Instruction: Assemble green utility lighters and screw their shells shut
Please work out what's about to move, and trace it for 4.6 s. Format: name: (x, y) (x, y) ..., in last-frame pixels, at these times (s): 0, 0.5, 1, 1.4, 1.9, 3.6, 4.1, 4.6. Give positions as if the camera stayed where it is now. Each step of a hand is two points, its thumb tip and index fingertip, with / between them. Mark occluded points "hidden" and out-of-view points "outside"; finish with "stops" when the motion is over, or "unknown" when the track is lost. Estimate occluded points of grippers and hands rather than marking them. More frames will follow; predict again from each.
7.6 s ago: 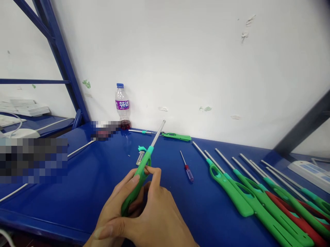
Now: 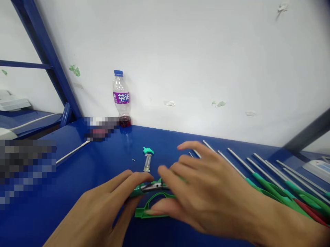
green slotted shell half: (179, 183) (178, 183) (184, 163) (200, 239) (180, 218) (193, 219) (189, 222) hidden
metal nozzle tube with teal collar and wires: (137, 189) (124, 184) (117, 175) (120, 172) (128, 184) (144, 196) (144, 205) (145, 206)
left hand: (139, 190)/(151, 180) (133, 190)/(135, 174) (128, 177)/(132, 166) (130, 179)/(131, 165) (136, 188)/(141, 175) (149, 203)/(158, 186) (151, 209)/(160, 200) (149, 205)/(162, 209)
right hand: (152, 195)/(169, 185) (193, 186)/(189, 185) (195, 166)/(193, 169) (217, 232)/(209, 235) (185, 236)/(181, 212) (193, 244)/(190, 207) (202, 232)/(195, 221) unknown

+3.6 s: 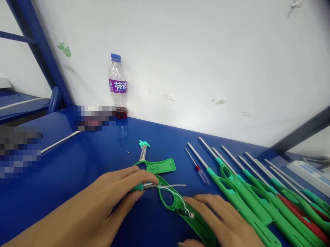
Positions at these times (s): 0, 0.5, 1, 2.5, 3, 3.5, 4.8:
metal nozzle tube with teal collar and wires: (137, 187) (137, 196) stops
teal plastic trigger: (144, 143) (144, 143) (144, 143) (144, 143) (144, 143) (144, 143) (142, 154)
left hand: (142, 195)/(152, 179) (144, 201)/(154, 191) (142, 197)/(155, 200) (137, 168)/(141, 169) (130, 174)/(126, 178) (133, 165)/(136, 166) (142, 160)/(145, 153)
right hand: (184, 233)/(182, 199) (192, 221)/(187, 212) unknown

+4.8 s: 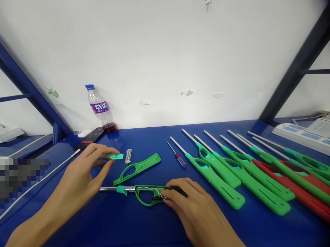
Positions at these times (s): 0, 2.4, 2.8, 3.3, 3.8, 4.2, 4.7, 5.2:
teal plastic trigger: (117, 156) hidden (150, 195) (148, 193) (150, 197) (153, 196) stops
right hand: (172, 194)/(161, 197) (169, 196)/(161, 196) (170, 196)/(162, 198) (172, 196)/(161, 197) (176, 198)/(161, 197) (179, 197)/(161, 196) (176, 198)/(162, 195) (175, 195)/(162, 194)

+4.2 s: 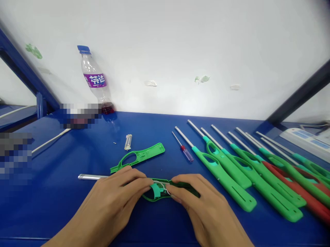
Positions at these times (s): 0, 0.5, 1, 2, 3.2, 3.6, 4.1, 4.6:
left hand: (145, 183)/(157, 185) (135, 179)/(156, 183) (137, 178)/(157, 180) (151, 189)/(156, 185) (149, 192)/(158, 189) (146, 193)/(157, 190) (145, 192)/(155, 190) (146, 188)/(155, 189)
right hand: (184, 192)/(165, 190) (181, 193)/(165, 189) (182, 191)/(166, 188) (178, 195)/(166, 190) (177, 195)/(168, 198) (178, 199)/(166, 198) (179, 200)/(166, 200) (179, 203)/(164, 198)

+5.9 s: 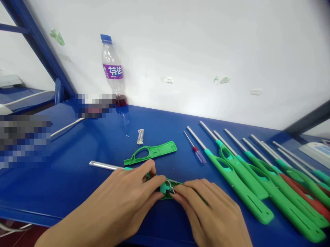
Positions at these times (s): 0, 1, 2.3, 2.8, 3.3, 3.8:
clear fuel tank: (140, 137) (140, 137) (140, 137) (140, 137) (138, 138) (142, 116)
tiny metal screw: (127, 135) (127, 135) (127, 135) (126, 142) hidden hidden
left hand: (157, 190)/(166, 185) (158, 193)/(163, 189) (125, 144)/(127, 131) (127, 143)/(128, 144) (122, 143)/(122, 148) (121, 141)/(123, 147)
right hand: (179, 191)/(173, 194) (179, 193)/(175, 200) (184, 192)/(174, 192) (178, 179)/(168, 174) (148, 138)/(136, 135) (142, 129)/(142, 119)

